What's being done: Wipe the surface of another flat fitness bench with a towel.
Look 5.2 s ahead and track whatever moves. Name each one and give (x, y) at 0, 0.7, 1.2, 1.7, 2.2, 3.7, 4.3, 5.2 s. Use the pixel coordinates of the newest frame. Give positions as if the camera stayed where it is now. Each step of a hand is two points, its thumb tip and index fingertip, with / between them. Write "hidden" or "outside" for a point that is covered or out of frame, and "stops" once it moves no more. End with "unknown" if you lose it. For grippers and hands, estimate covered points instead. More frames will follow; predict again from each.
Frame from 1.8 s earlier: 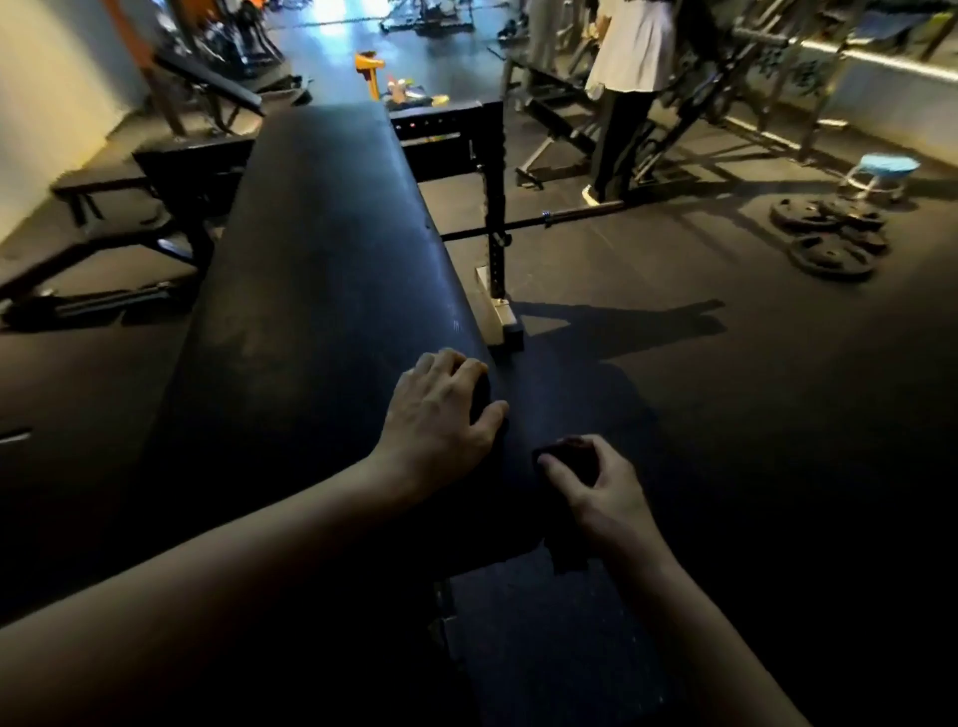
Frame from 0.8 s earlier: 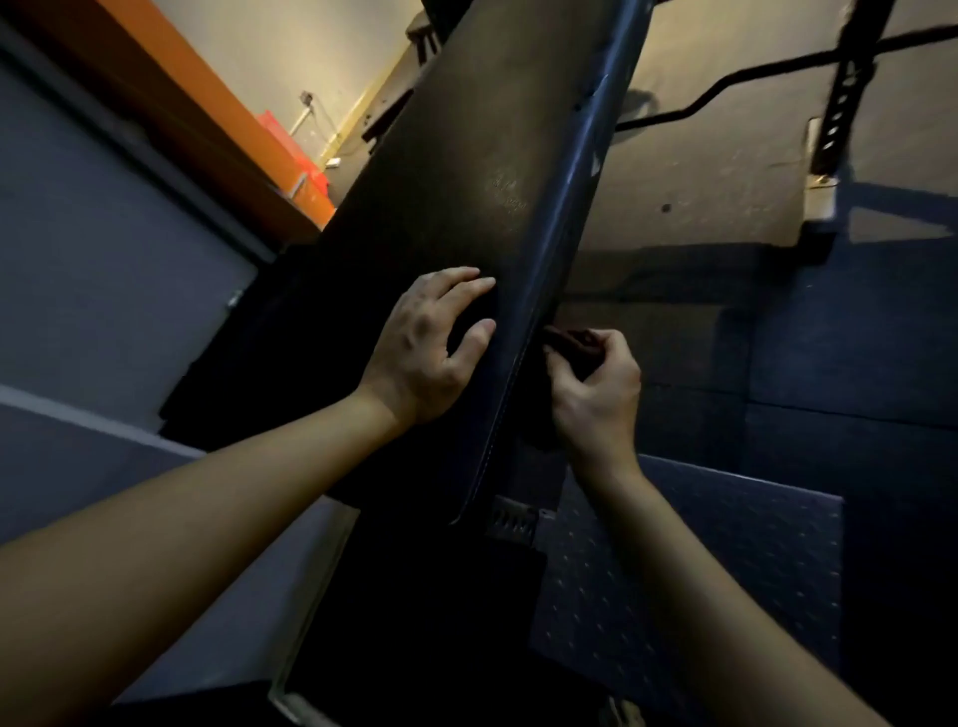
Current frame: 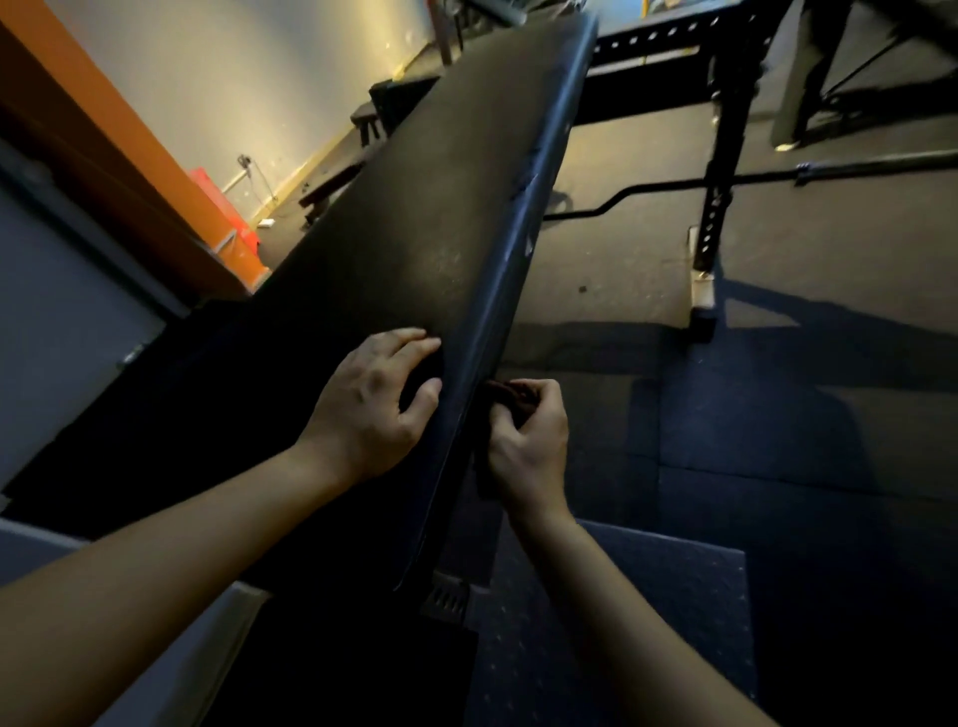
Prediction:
dark reddish-brown towel: (506, 402) (544, 227) (550, 241) (553, 244) (541, 270) (551, 216) (546, 260) (555, 231)
left hand: (438, 378)/(434, 341) (518, 267)/(475, 249) (506, 266)/(477, 247) stops
right hand: (495, 398)/(505, 387) (529, 229)/(537, 211) (534, 243)/(542, 227) (539, 251)/(541, 233) (534, 272)/(526, 255) (546, 220)/(545, 209) (536, 264)/(535, 248) (545, 237)/(548, 222)

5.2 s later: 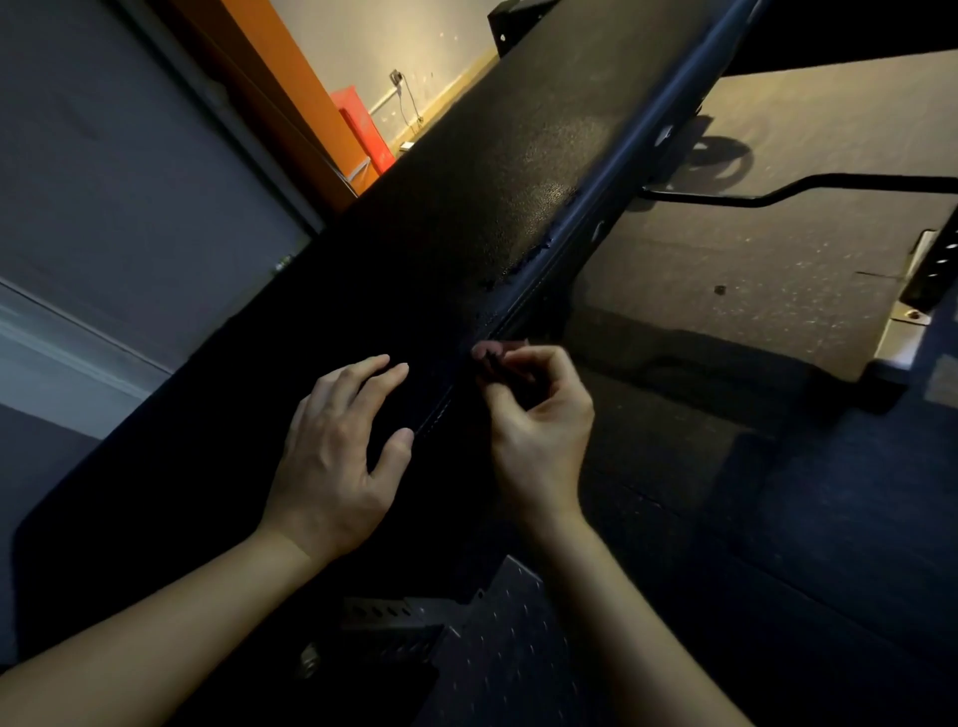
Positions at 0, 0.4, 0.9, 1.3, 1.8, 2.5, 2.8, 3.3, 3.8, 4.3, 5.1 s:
dark reddish-brown towel: (509, 372) (533, 390) (473, 387) (476, 400) (500, 386) (545, 393) (525, 385) (524, 378) (530, 371) (523, 344) (473, 405)
left hand: (407, 427)/(405, 367) (388, 424)/(405, 367) (387, 424)/(404, 366) stops
right hand: (493, 376)/(498, 359) (545, 363)/(564, 348) (475, 367)/(484, 359) (495, 390)/(510, 379) (506, 365)/(519, 358) (537, 391)/(543, 376) (516, 386)/(525, 374) (508, 373)/(514, 362) (507, 366)/(515, 350) (511, 354)/(518, 332) (464, 425)/(459, 394)

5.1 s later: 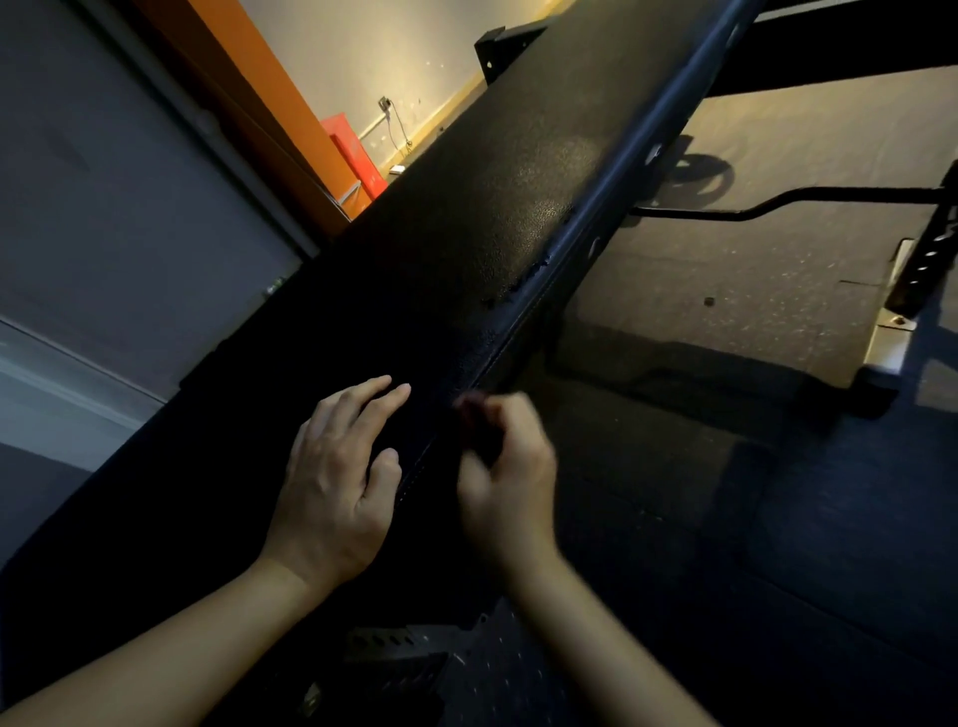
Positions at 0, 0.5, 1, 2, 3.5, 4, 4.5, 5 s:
dark reddish-brown towel: (479, 424) (562, 319) (630, 219) (624, 230) (627, 225) (626, 257) (614, 257) (614, 243)
left hand: (386, 448)/(406, 388) (388, 448)/(409, 389) (578, 247)/(556, 212) (568, 211)/(558, 184) stops
right hand: (470, 444)/(464, 414) (547, 334)/(551, 316) (620, 226)/(624, 204) (614, 231)/(612, 220) (618, 226)/(626, 215) (639, 213)/(639, 219) (606, 231)/(607, 237) (617, 208)/(621, 217)

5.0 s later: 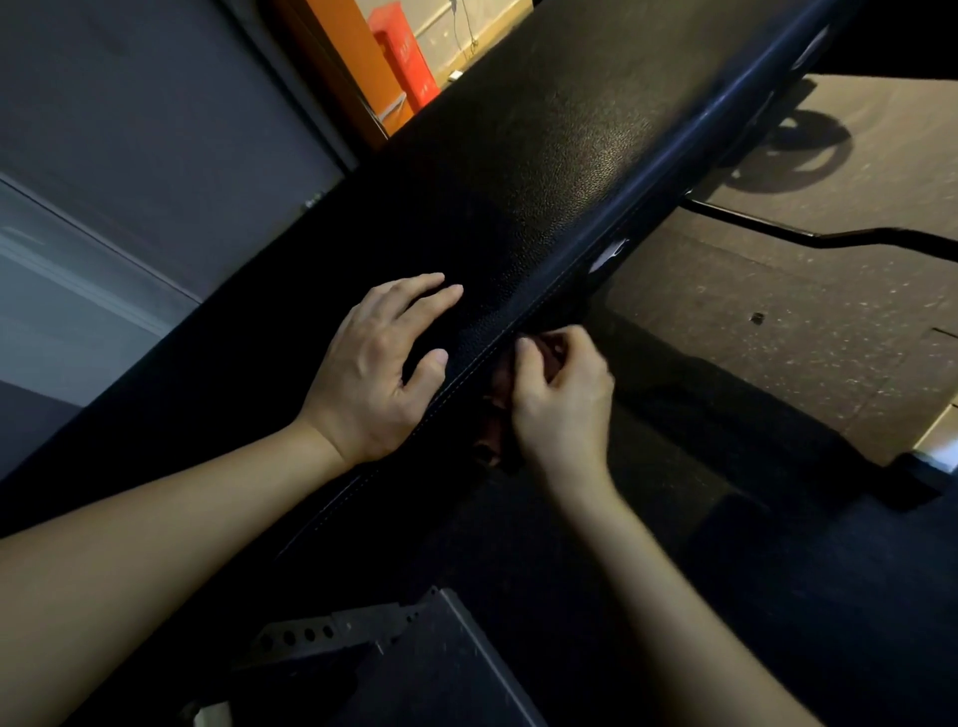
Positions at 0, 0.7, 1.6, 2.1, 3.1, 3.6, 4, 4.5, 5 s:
dark reddish-brown towel: (509, 387) (624, 275) (595, 294) (628, 260) (680, 217) (606, 280) (713, 214) (523, 360) (558, 387)
right hand: (525, 339)/(527, 352) (640, 229)/(645, 234) (574, 275)/(586, 272) (611, 248)/(620, 241) (682, 190)/(698, 183) (591, 267)/(599, 261) (717, 199)/(751, 186) (506, 370)/(524, 365) (568, 395)/(580, 375)

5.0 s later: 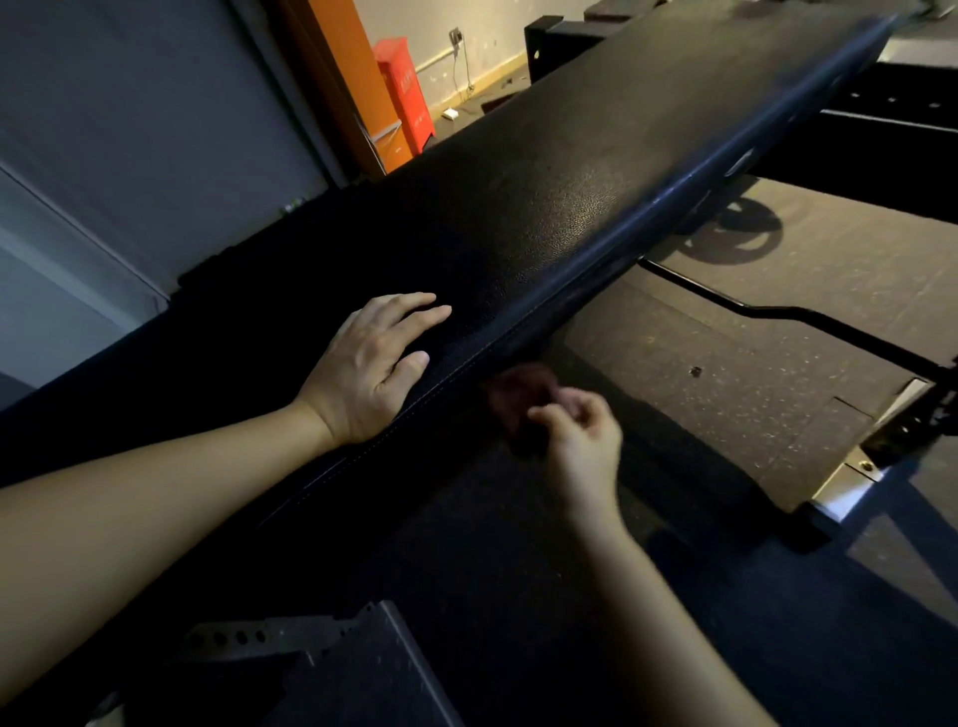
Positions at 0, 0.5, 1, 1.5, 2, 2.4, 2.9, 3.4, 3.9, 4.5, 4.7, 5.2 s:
dark reddish-brown towel: (524, 400) (487, 386) (608, 293) (595, 283) (550, 316) (535, 336) (637, 264) (641, 265) (665, 234) (617, 291) (672, 243) (630, 271)
left hand: (423, 352)/(447, 312) (420, 352)/(443, 311) (524, 290)/(532, 259) (551, 254)/(563, 243) (541, 247)/(565, 237) (545, 247)/(569, 235) (548, 250)/(568, 235) (550, 253)/(569, 239) (551, 252)/(571, 238) (631, 202)/(635, 187) (662, 189)/(666, 170) (656, 188)/(668, 168)
right hand: (531, 408)/(543, 392) (489, 380)/(496, 373) (602, 264)/(620, 271) (581, 288)/(593, 285) (534, 335)/(540, 318) (522, 354)/(525, 338) (628, 260)/(641, 259) (636, 266)/(638, 260) (669, 237)/(672, 235) (610, 286)/(611, 287) (673, 237)/(676, 238) (626, 270)/(628, 271)

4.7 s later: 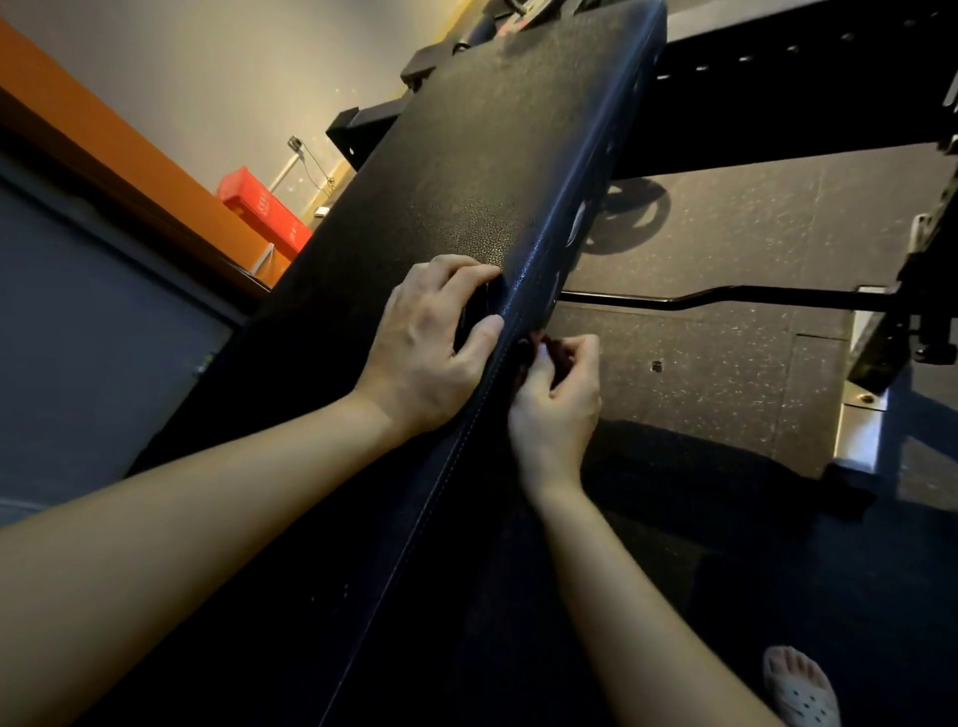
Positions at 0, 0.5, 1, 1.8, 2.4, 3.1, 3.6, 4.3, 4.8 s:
dark reddish-brown towel: (542, 358) (505, 431) (526, 326) (323, 524) (629, 350) (617, 246) (575, 309) (614, 176) (631, 128)
left hand: (494, 316)/(492, 279) (486, 315)/(493, 277) (468, 301)/(485, 280) (272, 455)/(285, 439) (637, 326)/(633, 263) (553, 194)/(532, 165) (553, 203)/(537, 162) (558, 192)/(538, 172) (557, 196)/(537, 177)
right hand: (541, 349)/(543, 353) (499, 431)/(501, 434) (532, 338)/(527, 296) (320, 577)/(299, 542) (639, 356)/(632, 299) (637, 215)/(631, 184) (554, 305)/(553, 289) (615, 161)/(616, 153) (632, 114)/(633, 108)

